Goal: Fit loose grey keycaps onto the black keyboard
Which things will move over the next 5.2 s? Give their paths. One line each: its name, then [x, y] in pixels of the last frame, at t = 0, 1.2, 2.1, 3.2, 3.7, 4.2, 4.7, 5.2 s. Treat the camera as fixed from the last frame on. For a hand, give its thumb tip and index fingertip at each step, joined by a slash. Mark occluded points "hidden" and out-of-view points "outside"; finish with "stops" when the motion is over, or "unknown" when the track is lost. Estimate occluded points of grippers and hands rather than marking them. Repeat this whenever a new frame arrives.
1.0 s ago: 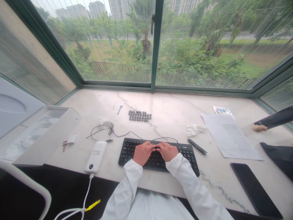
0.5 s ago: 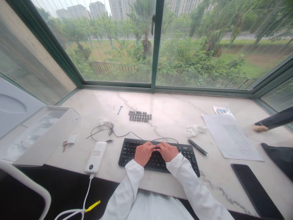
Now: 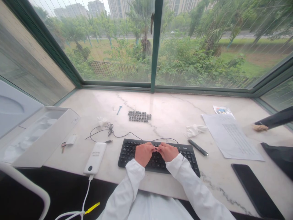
left hand: [155, 148]/[155, 150] [154, 148]/[152, 144] [148, 148]/[146, 148] [148, 148]/[147, 149] [144, 149]/[143, 152] [138, 152]/[137, 155] [137, 154]/[136, 157] [139, 154]/[137, 158]
right hand: [157, 149]/[158, 151] [158, 149]/[158, 149] [161, 152]/[158, 148] [158, 154]/[155, 149] [152, 116]/[153, 117] [145, 112]/[146, 112] [145, 112]/[147, 112] [147, 110]/[148, 111]

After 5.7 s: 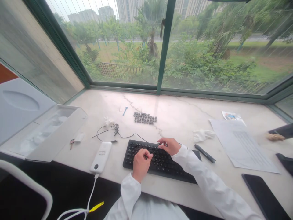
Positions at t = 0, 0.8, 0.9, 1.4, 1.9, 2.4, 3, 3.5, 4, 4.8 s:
dark grey keycap: [158, 144] [157, 151] [156, 151] [157, 151] [155, 150] [156, 149] [156, 149] hidden hidden hidden
left hand: [151, 155]/[149, 159] [151, 156]/[149, 160] [151, 156]/[149, 160] [150, 155]/[148, 160] [151, 150]/[150, 153] [156, 151]/[153, 151] [156, 151]/[153, 149] [154, 148]/[150, 149] [154, 151]/[152, 155] [145, 153]/[145, 161]
right hand: [160, 146]/[158, 143] [158, 153]/[156, 151] [157, 152]/[155, 151] [157, 152]/[157, 151] [159, 152]/[156, 150] [159, 152]/[157, 151] [159, 152]/[159, 153] [164, 151]/[162, 150] [176, 136]/[176, 138] [148, 115]/[148, 114]

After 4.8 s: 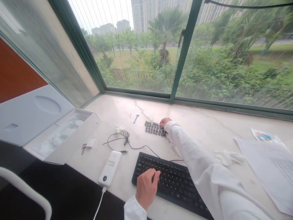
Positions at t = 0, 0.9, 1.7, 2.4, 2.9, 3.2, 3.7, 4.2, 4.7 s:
dark grey keycap: [161, 125] [168, 163] [167, 167] [166, 167] [166, 165] [166, 166] hidden hidden hidden
left hand: [157, 172]/[157, 182] [161, 168]/[160, 177] [165, 170]/[163, 173] [166, 171]/[163, 167] [166, 169]/[161, 165] [164, 168]/[161, 162] [161, 171]/[158, 171] [171, 177]/[170, 181] [157, 173]/[158, 181]
right hand: [160, 126]/[160, 124] [168, 166]/[167, 166] [167, 166]/[167, 166] [168, 168]/[168, 166] [168, 168]/[169, 165] [168, 169]/[170, 166] [179, 164]/[180, 163] [175, 136]/[175, 136] [158, 125]/[159, 124]

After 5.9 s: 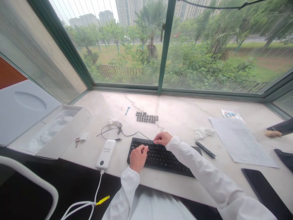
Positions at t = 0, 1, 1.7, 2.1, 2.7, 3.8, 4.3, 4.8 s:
dark grey keycap: [155, 141] [153, 146] [153, 145] [154, 145] [158, 155] [156, 153] [157, 151] [154, 146]
left hand: [147, 146]/[147, 152] [148, 148]/[148, 153] [150, 147]/[150, 151] [153, 147]/[151, 150] [152, 159]/[151, 157] [154, 152]/[155, 153] [155, 151]/[155, 152] [150, 146]/[153, 145]
right hand: [155, 142]/[154, 142] [154, 146]/[154, 145] [154, 146]/[154, 145] [155, 145]/[156, 144] [160, 155]/[159, 156] [157, 156]/[156, 152] [157, 155]/[157, 152] [155, 148]/[155, 146]

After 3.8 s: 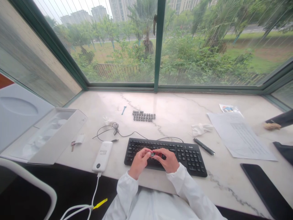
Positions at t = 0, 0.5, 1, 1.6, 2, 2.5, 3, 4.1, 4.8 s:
dark grey keycap: [152, 154] [153, 152] [150, 146] [151, 146] [151, 146] [150, 146] [151, 146] hidden hidden
left hand: [151, 152]/[152, 153] [152, 151]/[152, 152] [147, 146]/[150, 144] [148, 146]/[150, 146] [147, 146]/[149, 145] [146, 146]/[147, 146] [151, 146]/[150, 145] stops
right hand: [154, 156]/[153, 152] [154, 155]/[154, 152] [153, 148]/[152, 146] stops

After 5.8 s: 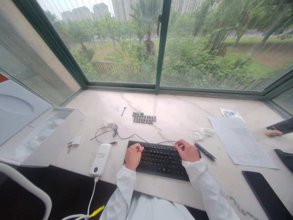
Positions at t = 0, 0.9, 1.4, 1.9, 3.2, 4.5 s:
dark grey keycap: [143, 114] [143, 113] [148, 117] [146, 152] [148, 151] [148, 150]
left hand: [142, 148]/[140, 153] [143, 113]/[144, 113] [148, 118]/[147, 117] [147, 154]/[146, 152] [147, 153]/[149, 150] [147, 152]/[149, 150]
right hand: [176, 145]/[177, 146] [177, 167]/[176, 169] [171, 162]/[171, 165] [155, 162]/[154, 163] [156, 164]/[155, 165] [157, 165]/[155, 166]

